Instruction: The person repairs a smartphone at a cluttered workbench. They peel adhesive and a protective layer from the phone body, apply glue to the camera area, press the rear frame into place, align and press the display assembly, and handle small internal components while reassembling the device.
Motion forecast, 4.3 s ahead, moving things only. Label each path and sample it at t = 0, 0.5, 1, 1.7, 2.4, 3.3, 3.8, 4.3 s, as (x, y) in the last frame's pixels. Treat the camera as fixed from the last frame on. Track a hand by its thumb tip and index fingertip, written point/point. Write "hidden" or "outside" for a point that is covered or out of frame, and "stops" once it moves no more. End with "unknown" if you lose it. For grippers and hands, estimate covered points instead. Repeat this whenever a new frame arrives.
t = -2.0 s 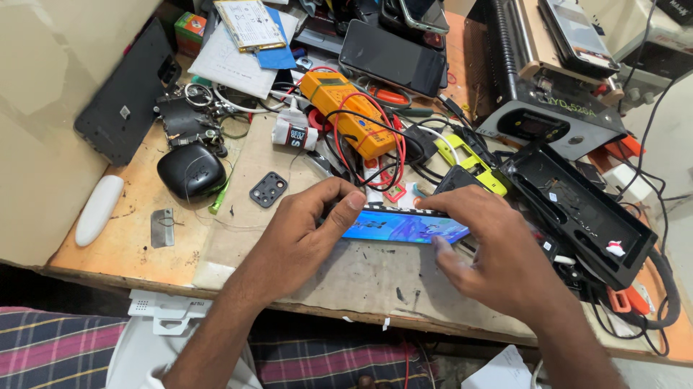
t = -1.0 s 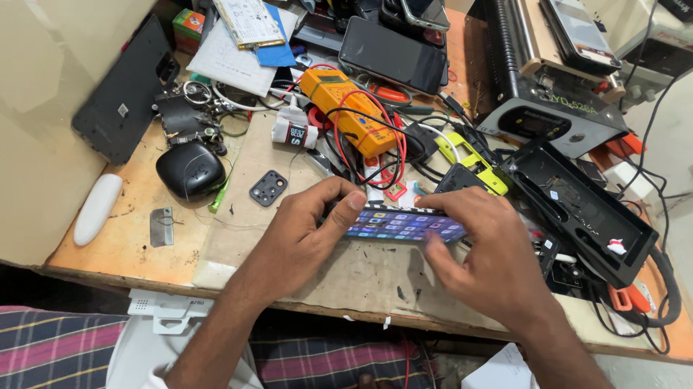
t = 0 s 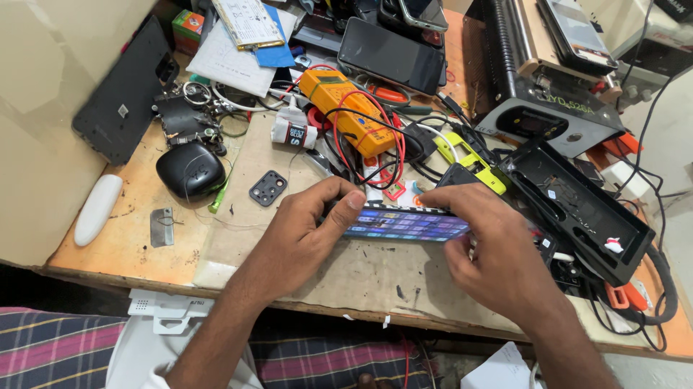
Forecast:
right hand: (457, 234)/(428, 196) (428, 234)/(421, 202) (420, 238)/(416, 207) (425, 228)/(419, 208) (425, 227)/(419, 208) (414, 238)/(420, 208) (438, 248)/(418, 210) (413, 240)/(420, 209)

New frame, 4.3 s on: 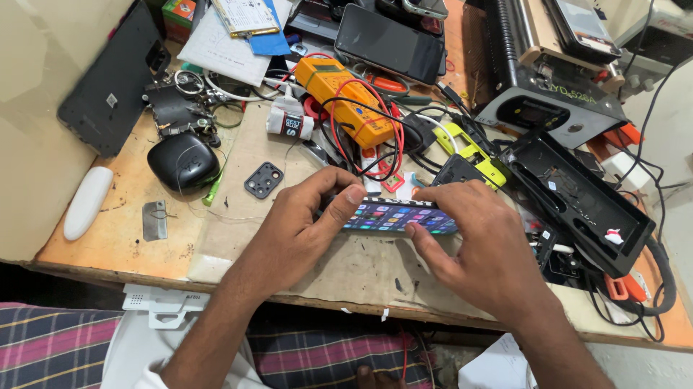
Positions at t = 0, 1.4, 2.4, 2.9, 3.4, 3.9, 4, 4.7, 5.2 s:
smartphone with exposed battery: (392, 216) (375, 250) (384, 254) (394, 261) stops
black phone rear frame: (458, 172) (458, 172) (475, 187) (465, 184) (406, 178) (396, 179) (398, 182) (400, 207) (395, 177)
left hand: (359, 192)/(359, 197) (344, 279)/(349, 238) (353, 289)/(352, 257) (378, 227)/(370, 202) (403, 208)/(389, 181) (375, 192)/(371, 182) (374, 193)/(370, 182) (387, 217)/(390, 204) (386, 202)/(380, 191)
right hand: (413, 230)/(420, 197) (424, 279)/(422, 250) (488, 245)/(503, 176) (498, 235)/(523, 160) (431, 243)/(448, 166) (424, 249)/(439, 175) (424, 251)/(441, 177) (422, 267)/(424, 199) (398, 240)/(407, 207)

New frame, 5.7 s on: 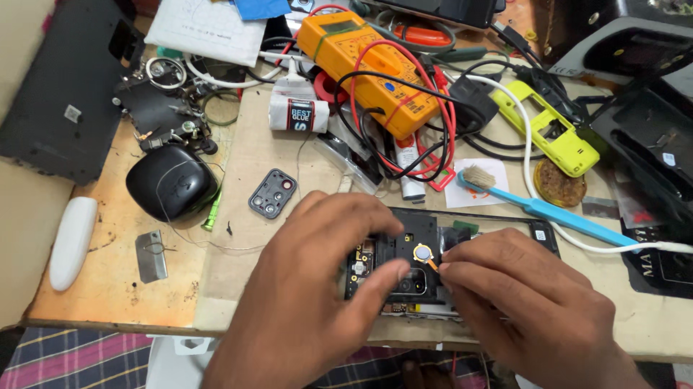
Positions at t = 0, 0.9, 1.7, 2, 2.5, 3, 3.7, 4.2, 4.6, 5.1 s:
black phone rear frame: (427, 259) (417, 243) (418, 244) (417, 240) (419, 240) stops
round fingerprint sensor with flex cable: (423, 254) (420, 248) (426, 235) (421, 248) (427, 242) (416, 245) stops
left hand: (403, 275)/(391, 230) (397, 297)/(385, 245) (398, 292)/(386, 241) (397, 293)/(396, 242) (397, 291)/(388, 234) (398, 294)/(394, 244) (400, 294)/(401, 244) (403, 293)/(399, 233) (404, 291)/(392, 232) (404, 291)/(391, 233)
right hand: (447, 280)/(454, 265) (447, 278)/(445, 259) (446, 232)/(448, 209) (446, 281)/(446, 264) (446, 272)/(445, 252) (431, 287)/(432, 266) (448, 273)/(437, 240) (454, 269)/(435, 236) (441, 264)/(436, 229) (439, 261)/(433, 230)

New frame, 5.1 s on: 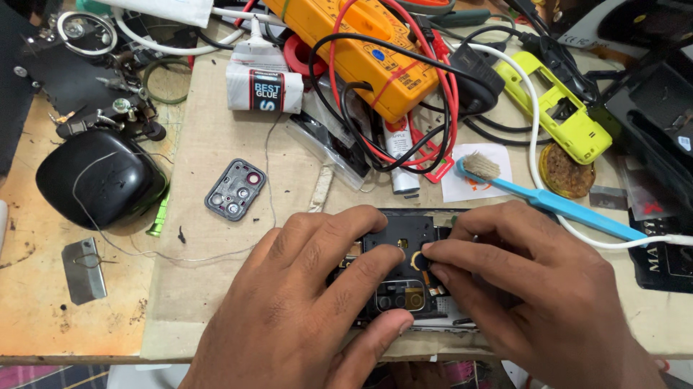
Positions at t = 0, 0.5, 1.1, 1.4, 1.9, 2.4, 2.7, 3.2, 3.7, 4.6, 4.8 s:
black phone rear frame: (424, 253) (423, 250) (422, 250) (426, 251) (430, 258) (433, 261) (450, 279) stops
round fingerprint sensor with flex cable: (420, 260) (417, 261) (419, 259) (422, 260) (433, 267) (434, 267) (465, 279) (477, 319) (496, 338) (490, 338) (492, 353)
left hand: (404, 327)/(388, 254) (406, 321)/(413, 265) (405, 320)/(411, 265) (405, 322)/(412, 266) (416, 329)/(423, 276) (415, 334)/(426, 271) (435, 327)/(425, 260) (478, 366)/(465, 351) outside/(491, 373) outside/(477, 360) (496, 388)/(476, 358)
right hand: (442, 278)/(436, 243) (455, 279)/(434, 247) (462, 282)/(437, 255) (449, 266)/(435, 225) (453, 276)/(427, 236) (461, 316)/(460, 283) (523, 276)/(512, 270) (554, 317)/(495, 298) (520, 325)/(507, 342) (508, 328)/(501, 317) (508, 354)/(500, 337)

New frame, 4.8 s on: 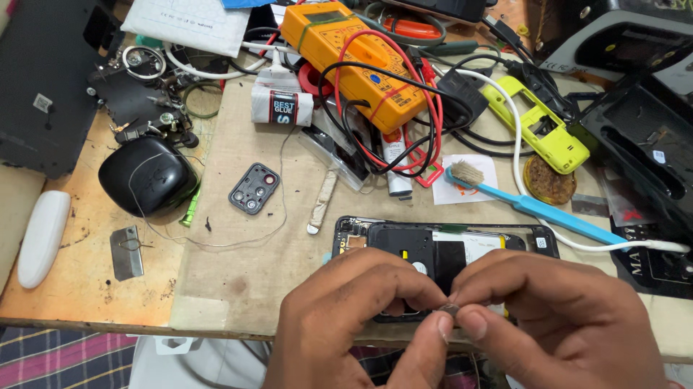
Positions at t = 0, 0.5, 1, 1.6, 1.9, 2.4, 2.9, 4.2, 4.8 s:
black phone rear frame: (424, 256) (424, 256) (424, 256) (424, 273) (441, 285) (477, 304) (482, 292) (413, 241) (440, 294)
round fingerprint sensor with flex cable: (450, 309) hidden hidden (449, 276) (457, 294) (498, 314) (495, 308) (545, 338) (491, 319)
left hand: (443, 325)/(429, 302) (451, 325)/(444, 300) (435, 358)/(468, 325) (403, 340)/(403, 214) (428, 362)/(437, 236) (465, 374)/(457, 239) (490, 346)/(465, 241) (407, 281)/(366, 213) (407, 304)/(410, 247)
right hand: (471, 319)/(465, 304) (470, 328)/(473, 308) (487, 332)/(483, 313) (473, 287)/(470, 261) (487, 305)/(484, 275) (526, 329)/(522, 297) (520, 323)/(527, 290) (571, 336)/(568, 312) (480, 305)/(481, 263)

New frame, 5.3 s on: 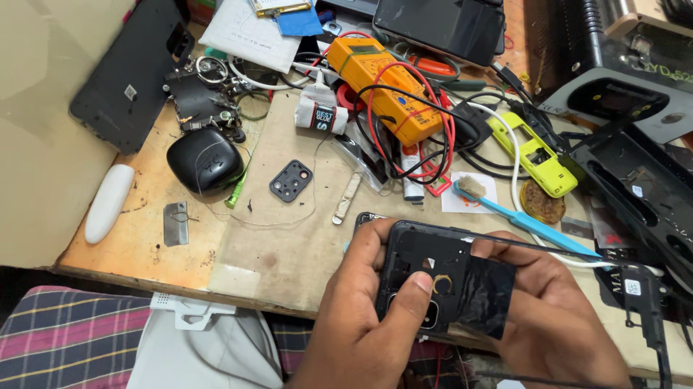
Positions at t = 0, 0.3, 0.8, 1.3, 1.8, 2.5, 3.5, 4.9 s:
black phone rear frame: (448, 284) (455, 287) (480, 335) (502, 347) (485, 338) (472, 326) (471, 306) (464, 301)
round fingerprint sensor with flex cable: (442, 285) (452, 288) (503, 345) (512, 381) (534, 356) (522, 346) (513, 304) (472, 309)
left hand: (423, 279)/(422, 236) (434, 284)/(430, 237) (441, 364)/(466, 357) (459, 388)/outside (430, 352)/(461, 362) (423, 340)/(448, 337) (398, 309)/(446, 306) (446, 312)/(458, 301)
right hand: (505, 288)/(482, 246) (504, 296)/(483, 249) (513, 361)/(521, 341) (506, 378)/(519, 356) (524, 388)/(530, 355) (519, 343)/(540, 334) (528, 312)/(523, 286) (491, 320)/(475, 292)

